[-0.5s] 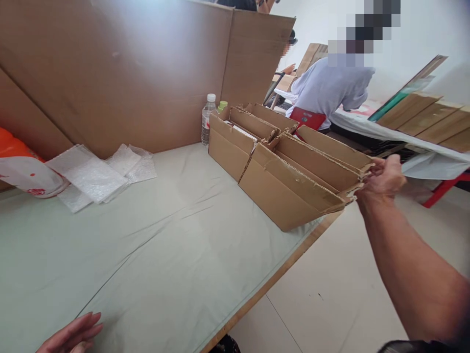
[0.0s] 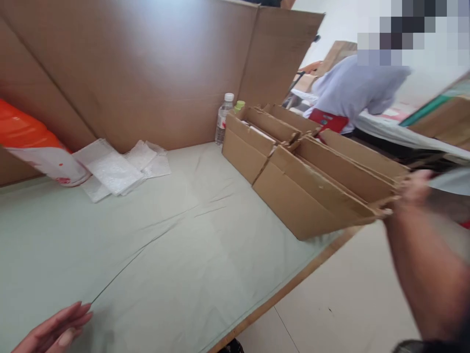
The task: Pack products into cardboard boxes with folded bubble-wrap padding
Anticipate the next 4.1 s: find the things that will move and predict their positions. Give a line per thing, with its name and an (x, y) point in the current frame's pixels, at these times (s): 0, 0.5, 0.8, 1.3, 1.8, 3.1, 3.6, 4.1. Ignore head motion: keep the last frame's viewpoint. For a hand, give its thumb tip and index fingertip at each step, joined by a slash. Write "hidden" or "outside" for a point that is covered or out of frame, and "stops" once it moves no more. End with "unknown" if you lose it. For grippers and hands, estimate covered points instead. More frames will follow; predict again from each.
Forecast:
cardboard box with purple tissue packs: hidden hidden hidden hidden (33, 294) (96, 243) (57, 238) (27, 221)
wide bubble wrap sheet: (110, 167) (110, 167) (110, 167) (110, 167) (110, 167) (118, 161) (158, 160) (162, 235)

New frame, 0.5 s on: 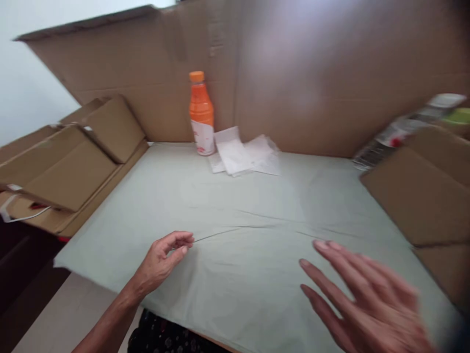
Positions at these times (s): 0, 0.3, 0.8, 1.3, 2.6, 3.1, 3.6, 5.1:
cardboard box with purple tissue packs: (55, 167) (55, 167) (59, 174) (175, 218) (210, 209) (202, 194) (201, 176) (201, 176)
wide bubble wrap sheet: (234, 152) (234, 152) (234, 152) (234, 152) (234, 153) (323, 171) (274, 239) (208, 302)
left hand: (188, 246)/(193, 238) (102, 200)/(108, 191) (45, 168)/(39, 154) (91, 261)/(60, 230) (170, 225)/(169, 211) (174, 219)/(168, 214) (164, 226)/(160, 211) (204, 264)/(206, 259)
right hand: (294, 279)/(283, 258) (209, 240)/(206, 232) (205, 234)/(202, 227) (220, 260)/(219, 227) (235, 137)/(238, 136) (335, 205)/(327, 197) (283, 236)/(278, 227) (247, 259)/(247, 261)

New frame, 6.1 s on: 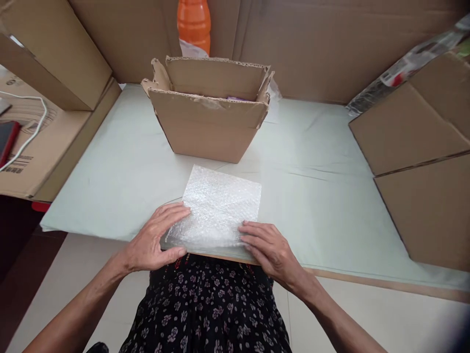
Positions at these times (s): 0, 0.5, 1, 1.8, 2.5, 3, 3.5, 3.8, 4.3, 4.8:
cardboard box with purple tissue packs: (208, 113) (208, 113) (208, 113) (208, 113) (208, 113) (208, 113) (208, 113) (208, 113) (337, 136) (350, 132)
wide bubble wrap sheet: (219, 209) (224, 213) (224, 209) (226, 217) (251, 28) (210, 109) (214, 92) (214, 92) (331, 126) (439, 105)
left hand: (185, 245)/(193, 213) (187, 211)/(191, 199) (193, 204)/(196, 188) (188, 209)/(189, 205) (148, 58)/(164, 52) unknown
right hand: (248, 243)/(238, 241) (259, 224)/(257, 211) (251, 209)/(251, 199) (256, 219)/(262, 193) (317, 58)/(299, 40) (238, 103)/(254, 105) (282, 46)/(281, 67) (251, 147)/(266, 96) (329, 170)/(389, 140) (372, 186)/(377, 177)

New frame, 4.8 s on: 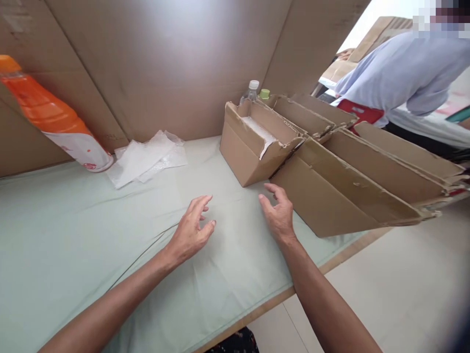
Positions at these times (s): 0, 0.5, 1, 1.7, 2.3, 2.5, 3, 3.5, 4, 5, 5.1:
cardboard box with white product carton: outside outside outside outside outside outside outside (42, 308) (78, 229) (62, 242) (60, 241)
left hand: (212, 221)/(214, 197) (262, 195)/(252, 169) (212, 208)/(215, 189) (226, 180)/(232, 163) (29, 272)/(45, 250) outside outside outside (56, 284)/(51, 279) (54, 294)/(49, 291) (54, 293)/(48, 291)
right hand: (259, 196)/(260, 187) (246, 204)/(242, 198) stops

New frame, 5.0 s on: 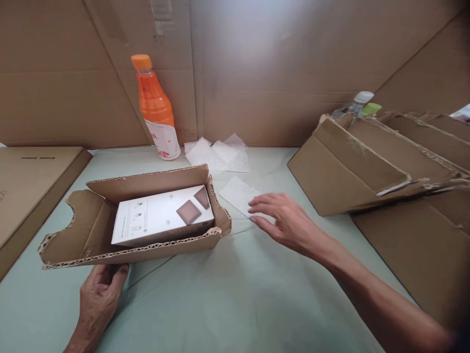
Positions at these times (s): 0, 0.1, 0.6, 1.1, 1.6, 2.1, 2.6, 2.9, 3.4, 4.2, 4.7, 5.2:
cardboard box with white product carton: (140, 221) (138, 218) (141, 218) (146, 219) (149, 222) (164, 190) stops
long bubble wrap strip: (246, 199) (246, 199) (246, 199) (246, 199) (246, 199) (246, 199) (246, 199) (263, 221) (272, 259) (264, 254) (263, 278) (266, 280)
short bubble wrap strip: hidden hidden (223, 164) (232, 198) (245, 227) (245, 227) (239, 279) (226, 307) (228, 300) (228, 306) outside outside
left hand: (127, 264)/(122, 258) (126, 263)/(120, 257) (126, 262)/(121, 256) (128, 261)/(125, 254) (135, 251)/(130, 243) (140, 245)/(134, 226) (201, 323)/(202, 281) (202, 309)/(201, 273) (194, 306)/(207, 289) (203, 287)/(205, 287) (174, 335)/(167, 276) outside/(251, 319)
right hand: (252, 215)/(247, 215) (236, 197)/(231, 196) (218, 177)/(211, 172) (247, 206)/(241, 210) (210, 246)/(206, 218) (240, 218)/(239, 199) (247, 274)/(239, 259) (282, 237)/(283, 230) (281, 279)/(286, 284) (268, 218)/(268, 214) (263, 256)/(260, 236) (282, 272)/(285, 232)

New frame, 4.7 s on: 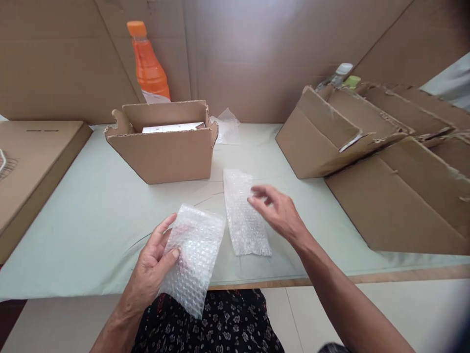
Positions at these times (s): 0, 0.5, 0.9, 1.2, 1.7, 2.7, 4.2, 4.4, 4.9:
long bubble wrap strip: (245, 213) (245, 209) (246, 202) (246, 202) (245, 207) (244, 215) (217, 248) (223, 247) (210, 228)
short bubble wrap strip: (192, 257) (252, 249) (258, 238) (262, 237) (252, 223) (248, 226) (215, 248) (220, 246) (203, 226)
left hand: (177, 244)/(170, 216) (236, 264)/(234, 239) (254, 264)/(244, 245) (258, 261)/(250, 245) (237, 236)/(234, 212) (231, 236)/(229, 215) (224, 258)/(218, 227) (230, 266)/(218, 223) (179, 222)/(183, 193)
right hand: (246, 198)/(245, 189) (258, 205)/(263, 179) (264, 215)/(262, 193) (278, 271)/(261, 247) (257, 232)/(247, 222) (258, 250)/(253, 243) (231, 257)/(232, 228) (230, 248)/(229, 235) (232, 230)/(232, 229)

